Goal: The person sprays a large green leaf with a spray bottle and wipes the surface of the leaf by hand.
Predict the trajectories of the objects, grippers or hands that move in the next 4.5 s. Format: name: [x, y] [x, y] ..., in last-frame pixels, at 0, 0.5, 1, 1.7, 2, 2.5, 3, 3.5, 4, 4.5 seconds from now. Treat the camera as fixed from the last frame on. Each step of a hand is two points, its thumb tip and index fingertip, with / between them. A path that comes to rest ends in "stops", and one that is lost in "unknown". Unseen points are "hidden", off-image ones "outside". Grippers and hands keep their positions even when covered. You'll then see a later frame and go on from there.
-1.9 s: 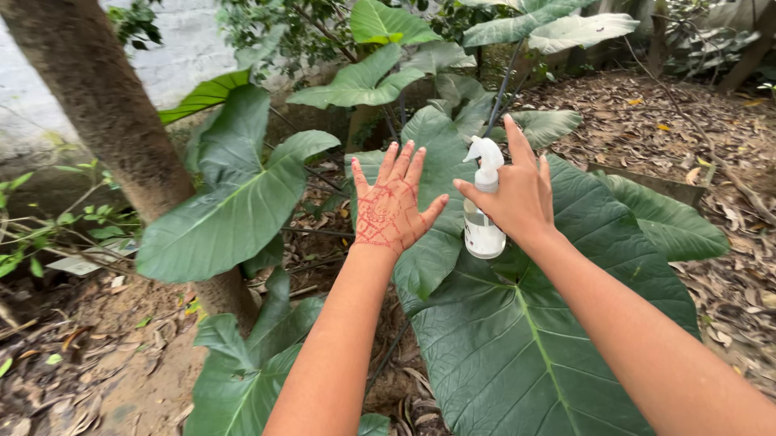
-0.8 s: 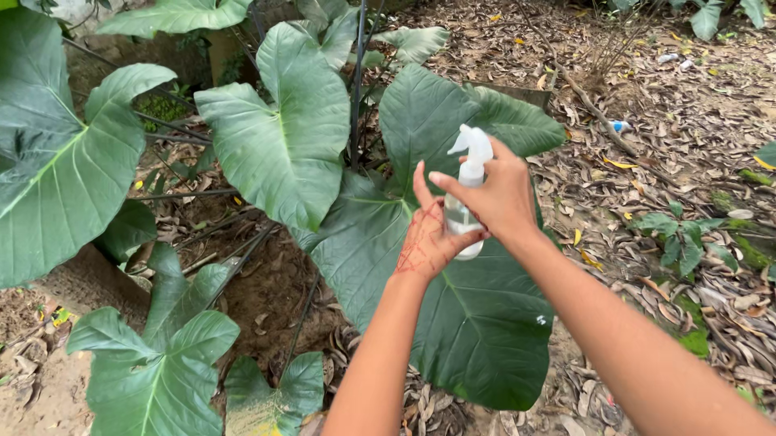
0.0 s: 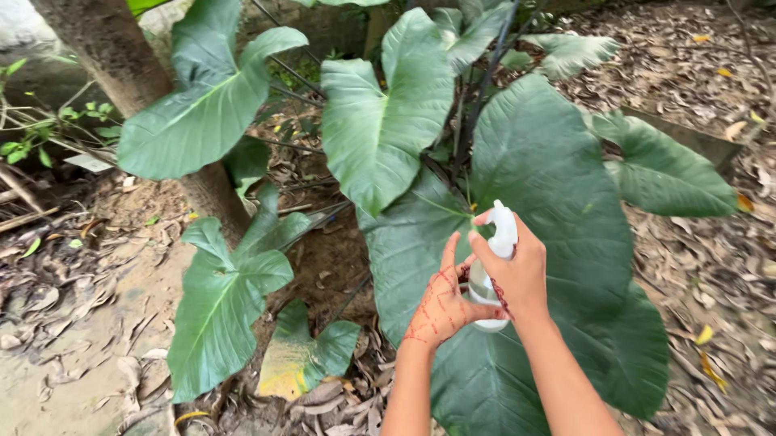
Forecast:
clear spray bottle with white trigger: [491, 276] [447, 270] [445, 293] [459, 300] [450, 286] [419, 271] [409, 272] [407, 279] [408, 292] [410, 307]
large green elephant ear leaf: [497, 260] [497, 260] [497, 260] [500, 250] [491, 245] [471, 250] [468, 242] [466, 245] [481, 246] [467, 248]
left hand: [508, 320]/[450, 232] [419, 277]/[382, 231] [417, 241]/[402, 228] [420, 242]/[411, 242] [383, 231]/[363, 226] [356, 241]/[348, 218] [358, 238]/[351, 213] [360, 237]/[348, 207] [370, 247]/[362, 232] [371, 251]/[348, 234]
right hand: [473, 237]/[480, 223] [434, 234]/[440, 218] [431, 255]/[439, 247] [434, 265]/[435, 252] [424, 253]/[424, 239] [393, 244]/[396, 243] [384, 245]/[389, 244] [382, 252]/[389, 254] [382, 264]/[390, 266] [383, 277]/[391, 279]

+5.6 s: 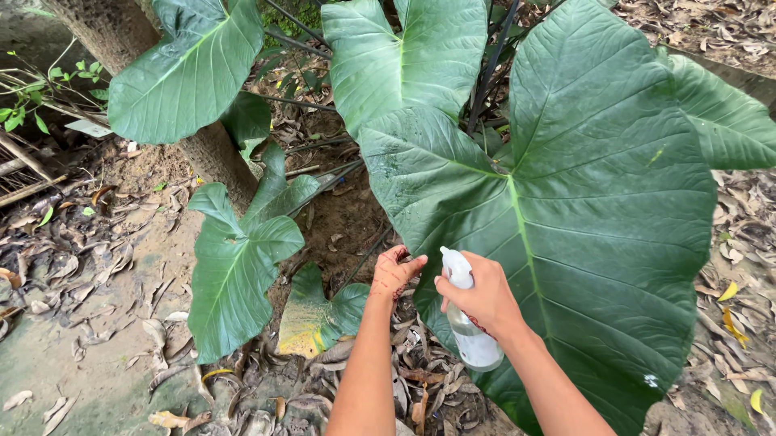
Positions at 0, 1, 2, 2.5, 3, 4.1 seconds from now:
clear spray bottle with white trigger: [469, 315] [504, 369] [567, 428] [595, 432] [603, 428] [613, 427]
large green elephant ear leaf: [530, 230] [529, 226] [532, 226] [533, 232] [525, 224] [518, 219]
left hand: [424, 259]/[418, 250] [453, 319]/[435, 301] [470, 331]/[453, 323] [488, 369]/[463, 349] [480, 358]/[462, 339] [448, 330]/[419, 318]
right hand: [439, 280]/[447, 281] [466, 331]/[472, 328] [526, 380]/[534, 379] [549, 394]/[555, 388] [555, 399]/[560, 390] [563, 392]/[566, 388]

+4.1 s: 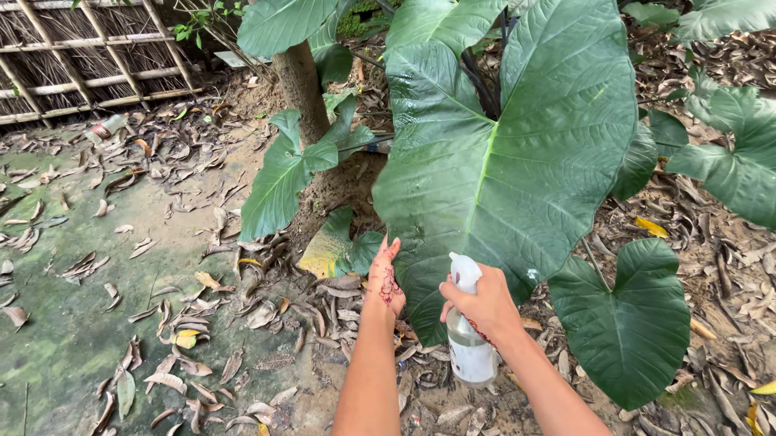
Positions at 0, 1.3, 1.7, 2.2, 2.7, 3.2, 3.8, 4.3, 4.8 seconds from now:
clear spray bottle with white trigger: [470, 325] [460, 320] [441, 321] [447, 327] [456, 330] [448, 320] [450, 306] [450, 283] [445, 268]
large green elephant ear leaf: [491, 176] [498, 197] [501, 202] [497, 197] [494, 188] [490, 192] [499, 196] [512, 197] [510, 194]
left hand: [397, 241]/[386, 235] [404, 275]/[397, 277] [407, 282]/[391, 234] [396, 269]/[383, 225] [387, 238]/[390, 232] [383, 240]/[388, 236] [395, 230]/[392, 226] [382, 188]/[403, 195] [378, 182]/[391, 188]
right hand: [442, 285]/[449, 288] [432, 281]/[440, 282] [408, 283]/[421, 290] [409, 291]/[426, 297] [418, 292]/[432, 296] [411, 283]/[427, 286] [419, 265]/[434, 275] [420, 243]/[432, 251] [422, 223]/[434, 237]

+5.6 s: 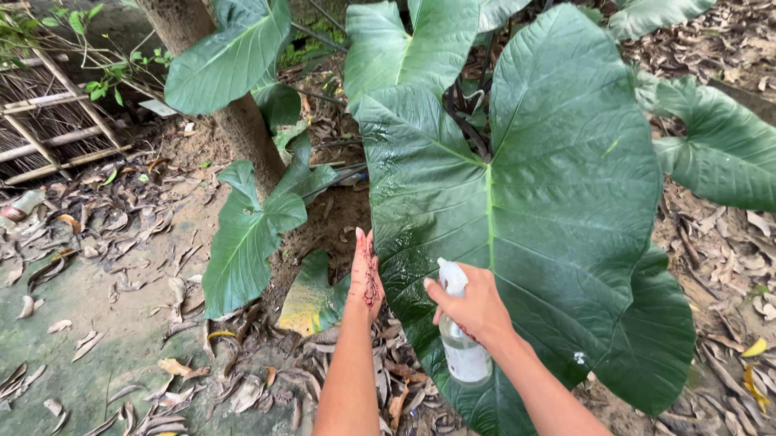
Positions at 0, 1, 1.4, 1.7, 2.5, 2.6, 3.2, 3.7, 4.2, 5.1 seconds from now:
clear spray bottle with white trigger: [462, 327] [468, 349] [486, 365] [514, 393] [567, 418] [567, 427] outside outside outside outside
large green elephant ear leaf: [496, 222] [498, 227] [511, 233] [520, 235] [530, 231] [526, 230] [485, 283] [497, 319] [477, 326] [465, 333]
left hand: [356, 235]/[368, 229] [356, 242]/[373, 236] [396, 262]/[387, 256] [434, 310]/[424, 306] [501, 348]/[455, 315] [498, 351]/[455, 315] [449, 400]/[438, 384] [460, 406]/[448, 392] [461, 401]/[456, 390] [453, 400]/[446, 379]
right hand: [426, 283]/[441, 296] [429, 304]/[443, 311] [446, 317]/[461, 325] [474, 337]/[491, 347] [524, 359]/[538, 366] [527, 365]/[537, 367] [482, 395]/[489, 391] [491, 401]/[498, 396] [479, 408]/[486, 404] [452, 427]/[462, 424]

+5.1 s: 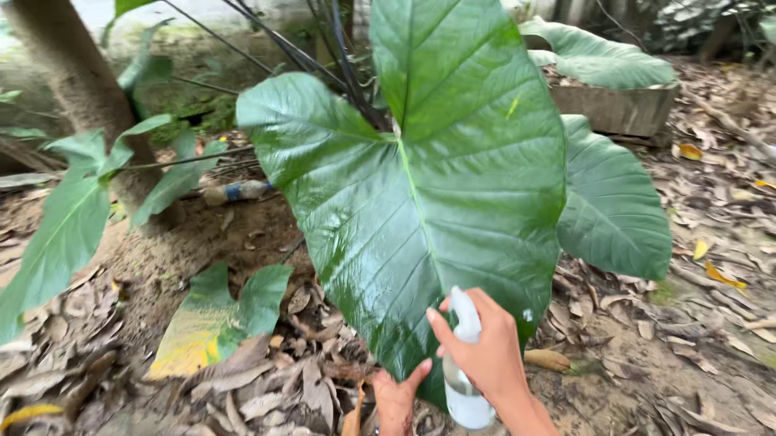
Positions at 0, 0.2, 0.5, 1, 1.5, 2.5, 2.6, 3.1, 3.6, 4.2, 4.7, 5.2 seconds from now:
clear spray bottle with white trigger: [467, 363] [481, 391] [488, 423] [479, 417] outside outside outside outside outside outside outside outside
large green elephant ear leaf: [416, 200] [429, 209] [434, 227] [418, 224] [408, 220] [385, 226] [383, 223] [385, 219] [391, 229] [390, 216] [386, 216] [394, 213]
left hand: [427, 359]/[411, 341] [431, 360]/[418, 349] [428, 359]/[414, 349] [408, 366]/[395, 361] [403, 354]/[392, 342] [373, 359]/[347, 326] [376, 362]/[349, 325] [369, 352]/[341, 311] [379, 363]/[303, 332] [379, 350]/[366, 317] [398, 365]/[361, 311] [410, 368]/[367, 309]
right hand: [430, 316]/[444, 310] [450, 338]/[463, 329] [449, 364]/[461, 355] [451, 362]/[460, 358] [400, 385]/[416, 390] [388, 402]/[405, 409] [388, 404]/[405, 410] [386, 425]/[403, 427] [380, 432]/[393, 434] [391, 429]/[407, 430] outside outside

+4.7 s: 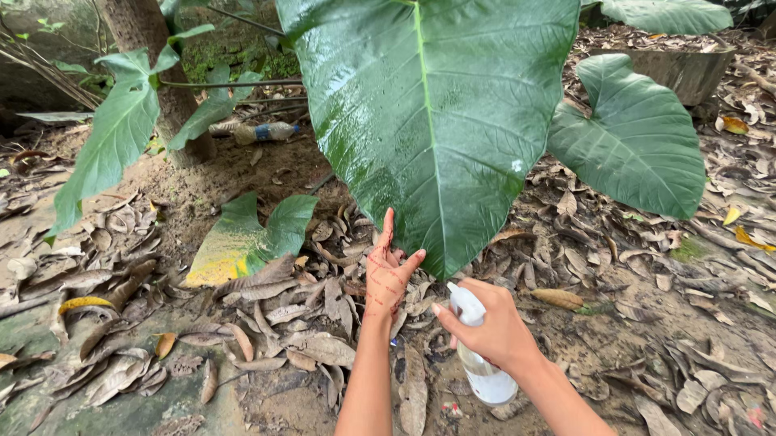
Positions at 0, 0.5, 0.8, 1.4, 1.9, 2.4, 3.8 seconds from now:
clear spray bottle with white trigger: [481, 346] [476, 344] [489, 344] [492, 345] [496, 342] [505, 334] [482, 325]
left hand: [423, 256]/[391, 207] [434, 261]/[396, 205] [419, 252]/[397, 207] [425, 252]/[404, 209] [423, 255]/[402, 212] [432, 264]/[412, 222] [434, 280]/[409, 238]
right hand: [433, 310]/[456, 319] [429, 305]/[448, 314] [443, 306]/[461, 314] [447, 306]/[464, 313] [458, 298]/[473, 306] [474, 287]/[487, 296] [455, 284]/[466, 292]

